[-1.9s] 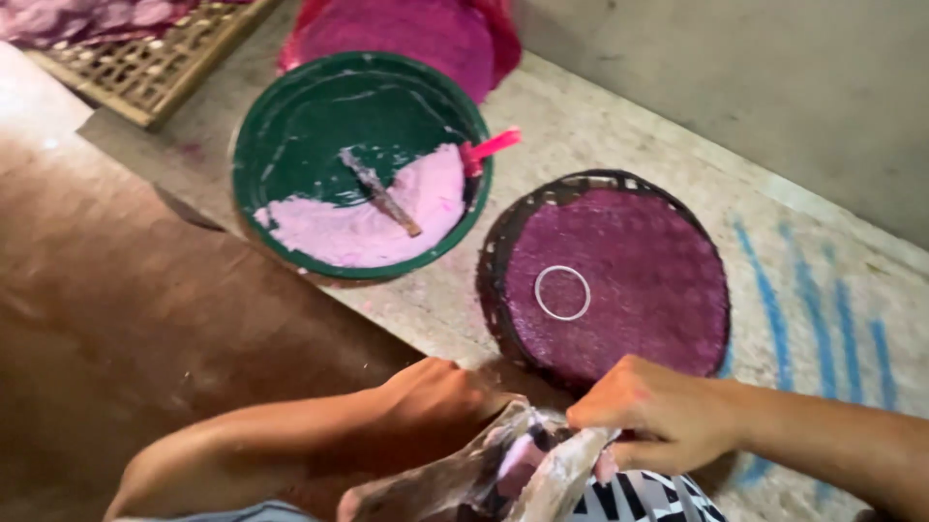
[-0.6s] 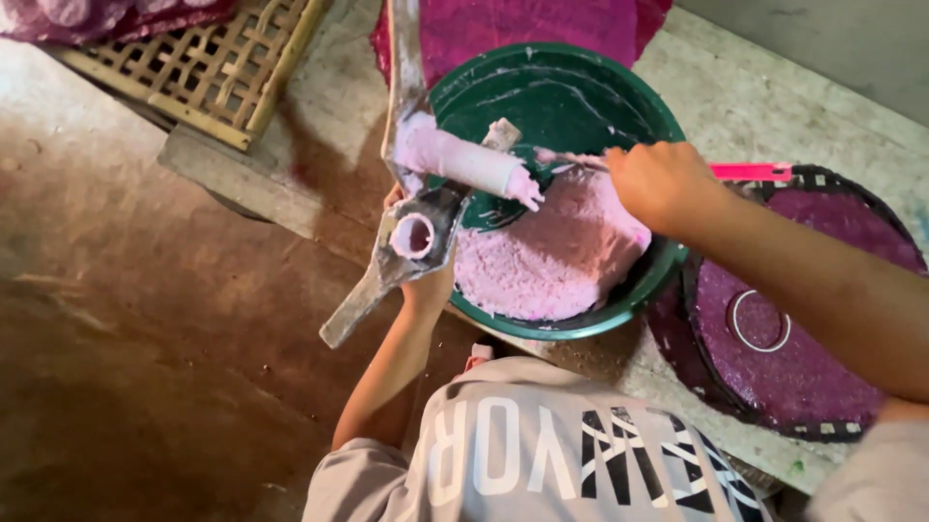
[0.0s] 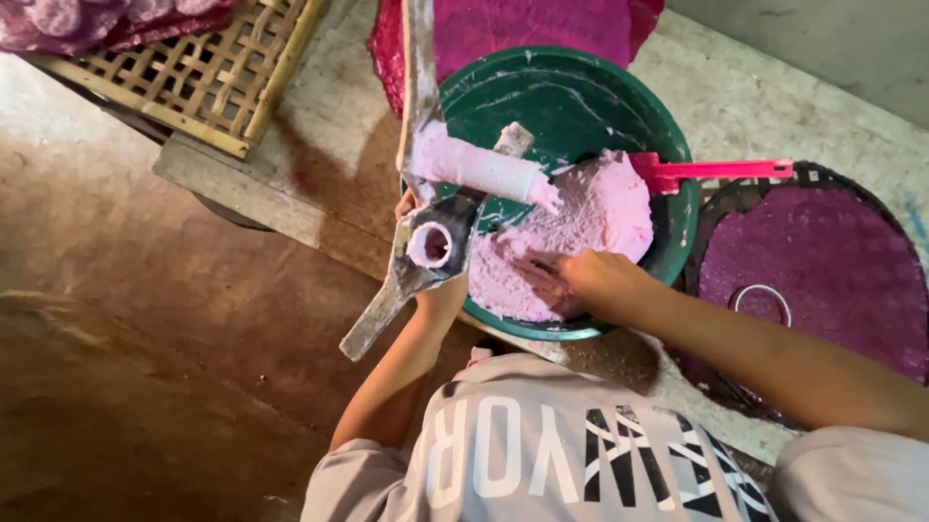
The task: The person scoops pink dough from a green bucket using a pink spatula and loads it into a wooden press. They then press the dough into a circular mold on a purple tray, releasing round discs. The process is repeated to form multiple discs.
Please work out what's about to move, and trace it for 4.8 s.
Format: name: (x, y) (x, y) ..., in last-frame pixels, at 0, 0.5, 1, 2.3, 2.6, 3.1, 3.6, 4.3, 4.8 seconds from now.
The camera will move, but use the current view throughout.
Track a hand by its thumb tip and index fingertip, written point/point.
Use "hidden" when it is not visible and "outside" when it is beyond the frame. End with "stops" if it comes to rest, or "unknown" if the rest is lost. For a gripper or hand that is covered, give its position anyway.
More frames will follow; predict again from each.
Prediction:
wooden press handle with brass cylinder: (428, 248) (402, 197) (441, 192) (435, 206) (432, 204) (438, 199) (434, 199) (433, 208) (436, 199)
wooden press handle with white plunger: (428, 148) (408, 99) (457, 99) (452, 113) (449, 114) (451, 108) (446, 107) (444, 118) (446, 110)
pink spatula: (704, 170) (704, 170) (704, 170) (529, 312) (605, 305) (605, 322) (591, 266) (620, 327) (619, 283)
wooden stick: (555, 267) (657, 263) (685, 279) (642, 292) stops
left hand: (474, 227)/(447, 196) (437, 177)/(401, 144) (471, 179)/(431, 131) (468, 198)/(442, 159) (468, 194)/(439, 152) (471, 194)/(442, 148) (465, 193)/(437, 154) (467, 193)/(439, 154) (469, 189)/(441, 146)
right hand: (559, 293)/(543, 262) (659, 262)/(636, 245) (691, 266)/(657, 248) (577, 322)/(551, 296) (643, 311)/(587, 296) (642, 330)/(617, 315) (622, 269)/(617, 265) (612, 341)/(611, 337) (540, 289)/(550, 287)

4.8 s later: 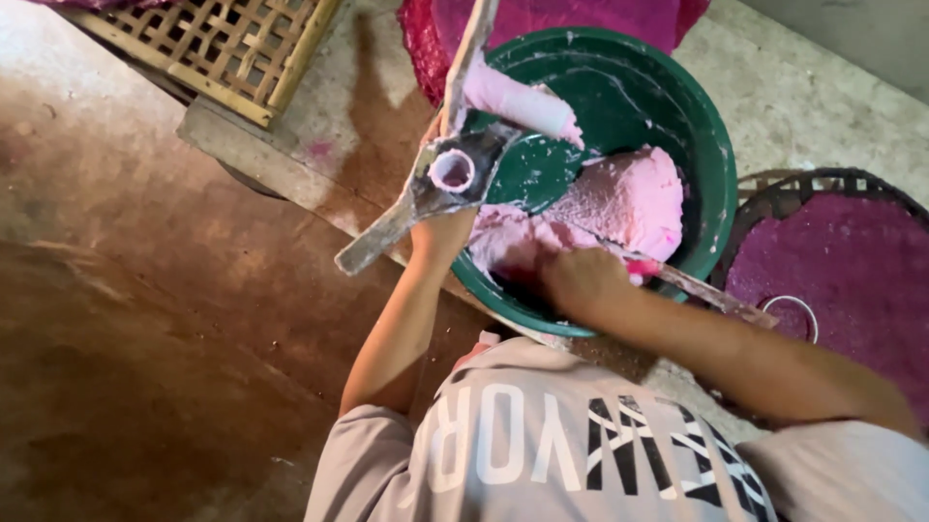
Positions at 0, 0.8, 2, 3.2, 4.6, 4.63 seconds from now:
pink spatula: (633, 268) (628, 268) (554, 248) (551, 101) (644, 201) (653, 172)
right hand: (551, 272)/(561, 270) (623, 278)/(624, 279) (513, 264)/(525, 255) (543, 156)/(542, 158) (701, 244)/(652, 208) (703, 231)/(659, 193)

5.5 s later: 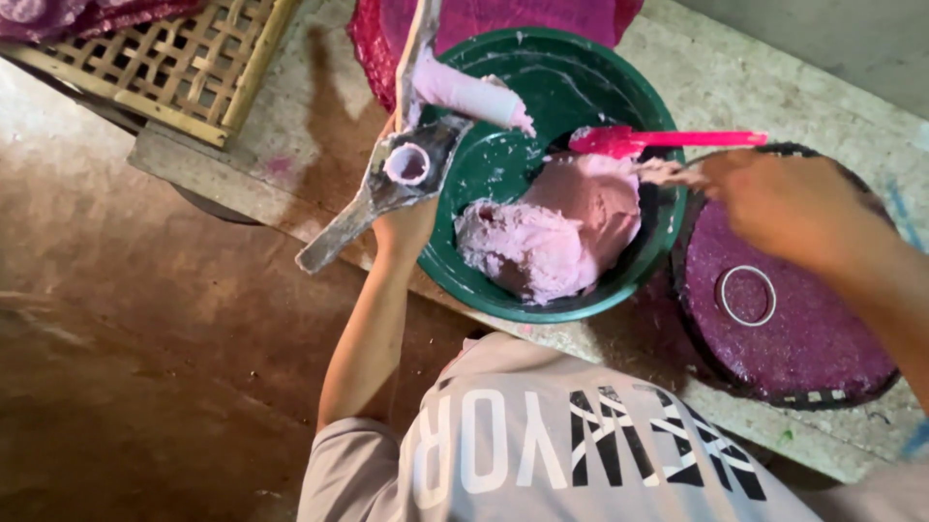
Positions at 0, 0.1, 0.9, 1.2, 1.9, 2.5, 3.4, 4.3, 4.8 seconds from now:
wooden press handle with brass cylinder: (406, 168) (409, 166) (418, 162) (414, 159) (423, 168) (423, 163) (533, 223) (455, 189) (519, 217)
wooden press handle with white plunger: (421, 77) (424, 78) (433, 69) (427, 63) (434, 81) (433, 80) (610, 144) (505, 88) (602, 128)
wooden stick: (690, 175) (683, 174) (715, 186) (715, 186) (592, 203) (538, 252) (671, 216) (749, 268) (782, 236)
left hand: (442, 155)/(415, 113) (443, 154)/(412, 108) (454, 145)/(428, 103) (452, 147)/(422, 106) (453, 162)/(414, 118) (456, 162)/(418, 115) (542, 241)/(548, 150) (496, 173)/(492, 160) (567, 206)/(566, 182)
right hand: (721, 194)/(716, 180) (680, 184)/(679, 158) (506, 180)/(489, 141) (509, 210)/(507, 154) (627, 215)/(608, 201) (565, 279)/(562, 268) (670, 244)/(628, 223) (791, 303)/(751, 249) (753, 245)/(716, 208)

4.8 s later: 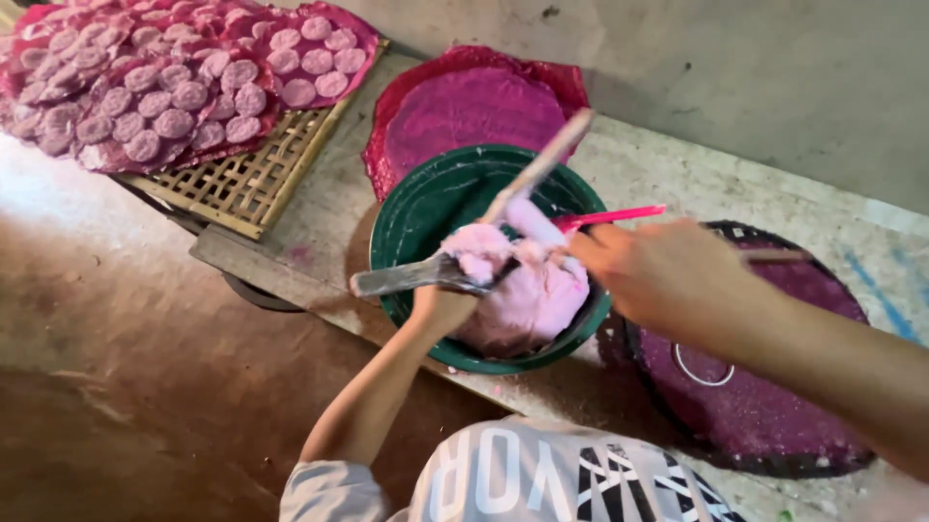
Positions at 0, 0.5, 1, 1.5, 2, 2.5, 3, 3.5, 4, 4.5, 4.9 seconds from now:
wooden press handle with brass cylinder: (457, 270) (444, 283) (432, 292) (435, 270) (418, 241) (430, 238) (392, 248) (406, 265) (464, 309) (669, 406) (779, 444)
wooden press handle with white plunger: (514, 200) (488, 211) (469, 218) (469, 196) (448, 160) (433, 148) (409, 154) (442, 190) (565, 199) (860, 442) (867, 446)
wooden stick: (610, 254) (617, 281) (602, 290) (580, 275) (512, 309) (504, 303) (583, 245) (556, 251) (561, 323) stops
left hand: (492, 259)/(495, 243) (478, 272)/(456, 223) (465, 281)/(435, 232) (462, 259)/(458, 244) (448, 231)/(424, 194) (450, 227)/(439, 192) (428, 258)/(418, 229) (416, 299)/(423, 249) (470, 351)/(491, 307) (687, 437)/(694, 399) (835, 480)/(839, 457)
right hand: (601, 266)/(574, 242) (639, 309)/(620, 288) (626, 313)/(608, 291) (602, 290)/(583, 274) (532, 329)/(521, 295) (523, 319)/(516, 286) (595, 281)/(582, 252) (574, 285)/(566, 256) (601, 286)/(602, 202) (836, 456)/(832, 391) (872, 477)/(904, 393)

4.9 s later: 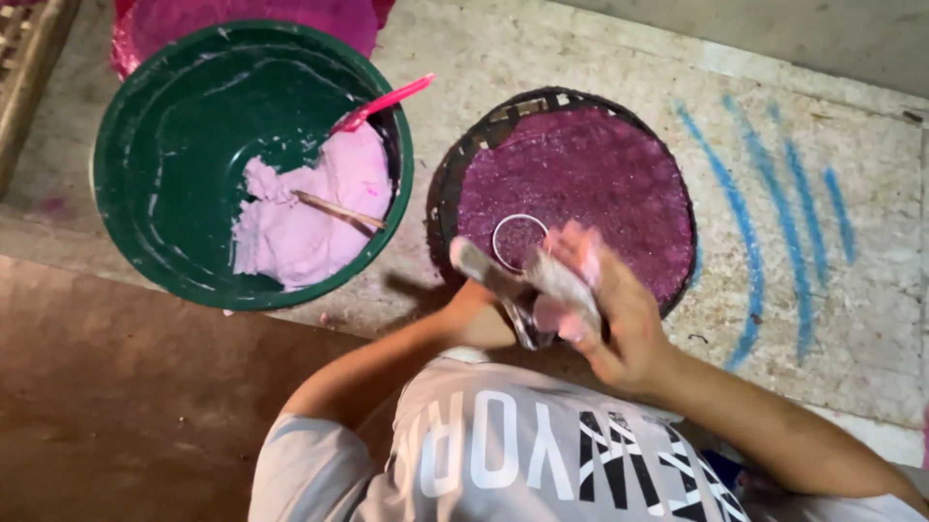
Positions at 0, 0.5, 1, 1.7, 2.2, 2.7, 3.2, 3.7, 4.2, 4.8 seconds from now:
wooden press handle with brass cylinder: (520, 302) (565, 275) (571, 251) (557, 241) (527, 243) (544, 236) (599, 200) (710, 249) (733, 261) (642, 250)
wooden press handle with white plunger: (566, 294) (633, 255) (602, 209) (582, 207) (553, 209) (566, 202) (667, 201) (773, 272) (791, 288) (693, 257)
white ring mold: (521, 242) (521, 242) (521, 242) (521, 242) (521, 242) (521, 242) (521, 242) (523, 194) (531, 201) (531, 230)
round black tray with purple liner: (563, 210) (563, 210) (563, 210) (563, 210) (563, 210) (563, 210) (563, 210) (563, 210) (593, 218) (589, 219)
left hand: (558, 327)/(573, 301) (450, 166)/(527, 106) (470, 149)/(486, 131) (471, 140)/(480, 140) (433, 128)/(457, 133) (452, 125)/(470, 128) (519, 225)/(508, 163) (522, 228)/(489, 143) (506, 250)/(506, 209) (542, 239)/(521, 182)
right hand: (572, 322)/(596, 235) (686, 264)/(627, 306) (657, 226)/(632, 281) (621, 223)/(628, 281) (591, 231)/(598, 288) (603, 221)/(614, 275) (690, 244)/(623, 241) (779, 318)/(679, 292) (798, 339)/(693, 303) (724, 301)/(650, 289)

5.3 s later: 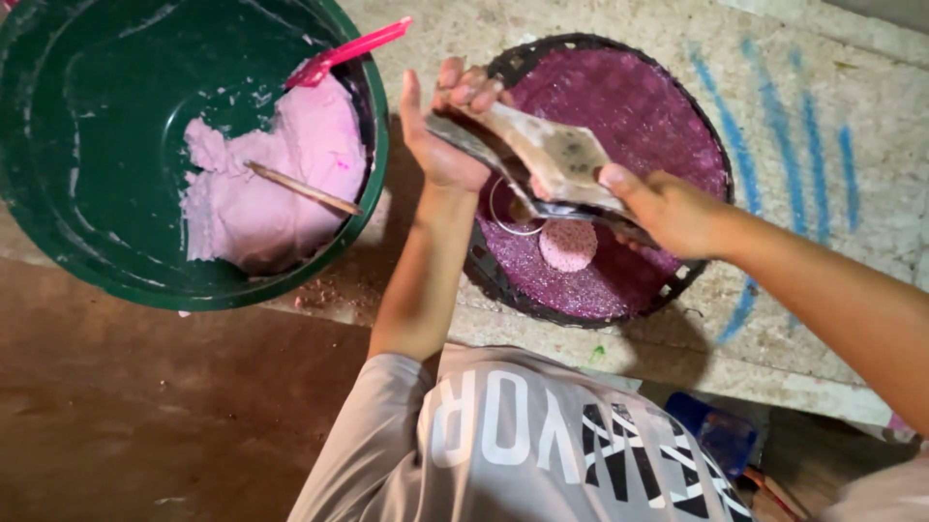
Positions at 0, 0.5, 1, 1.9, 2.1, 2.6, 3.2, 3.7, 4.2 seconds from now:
wooden press handle with brass cylinder: (534, 196) (536, 182) (518, 197) (579, 159) (690, 200) (763, 247) (472, 490) (176, 409) outside
wooden press handle with white plunger: (566, 157) (564, 153) (542, 164) (633, 151) (744, 190) (813, 252) (574, 519) (412, 500) outside
white ring mold: (520, 204) (520, 204) (520, 204) (520, 204) (521, 211) (547, 135) (523, 153) stops
left hand: (404, 73)/(445, 90) (428, 84)/(451, 100) (411, 88)/(438, 107) (510, 180)/(481, 112) (515, 256)/(516, 161) (544, 180)/(547, 55) (523, 450)/(549, 427) (273, 457)/(291, 425) (47, 261)/(42, 245)
right hand: (613, 172)/(627, 239) (601, 167)/(642, 215) (585, 178)/(609, 234) (657, 214)/(612, 201) (728, 265)/(665, 237) (779, 328)/(712, 287) outside/(626, 436) (466, 514)/(478, 437) (250, 185)/(231, 129)

